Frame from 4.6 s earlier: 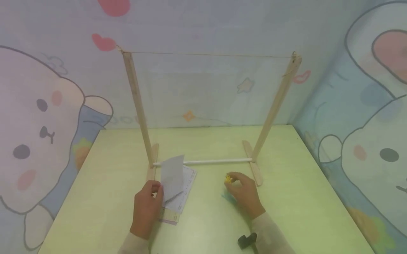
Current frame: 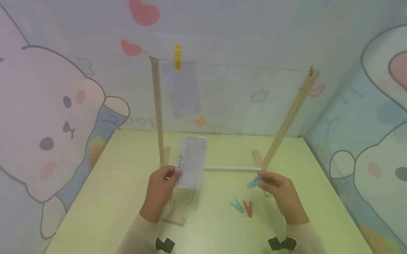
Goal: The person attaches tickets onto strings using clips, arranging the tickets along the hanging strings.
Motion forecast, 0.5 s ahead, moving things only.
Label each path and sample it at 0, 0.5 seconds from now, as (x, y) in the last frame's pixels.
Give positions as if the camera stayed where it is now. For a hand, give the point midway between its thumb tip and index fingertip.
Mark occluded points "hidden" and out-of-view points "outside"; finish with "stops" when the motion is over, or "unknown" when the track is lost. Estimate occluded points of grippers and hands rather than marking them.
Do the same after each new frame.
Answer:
white printed ticket: (191, 162) (209, 100)
light blue clip: (255, 182) (248, 82)
left hand: (181, 169) (197, 115)
right hand: (254, 174) (250, 84)

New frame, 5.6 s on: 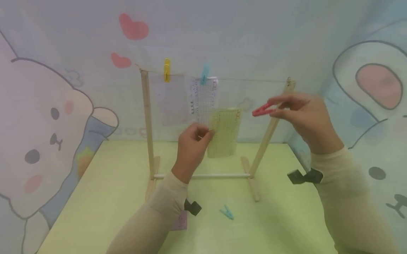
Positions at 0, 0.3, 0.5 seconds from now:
yellow ticket: (224, 133) (235, 115) (235, 112)
red clip: (263, 110) (250, 81) (246, 74)
left hand: (211, 133) (221, 116) (223, 112)
right hand: (263, 111) (252, 80) (248, 75)

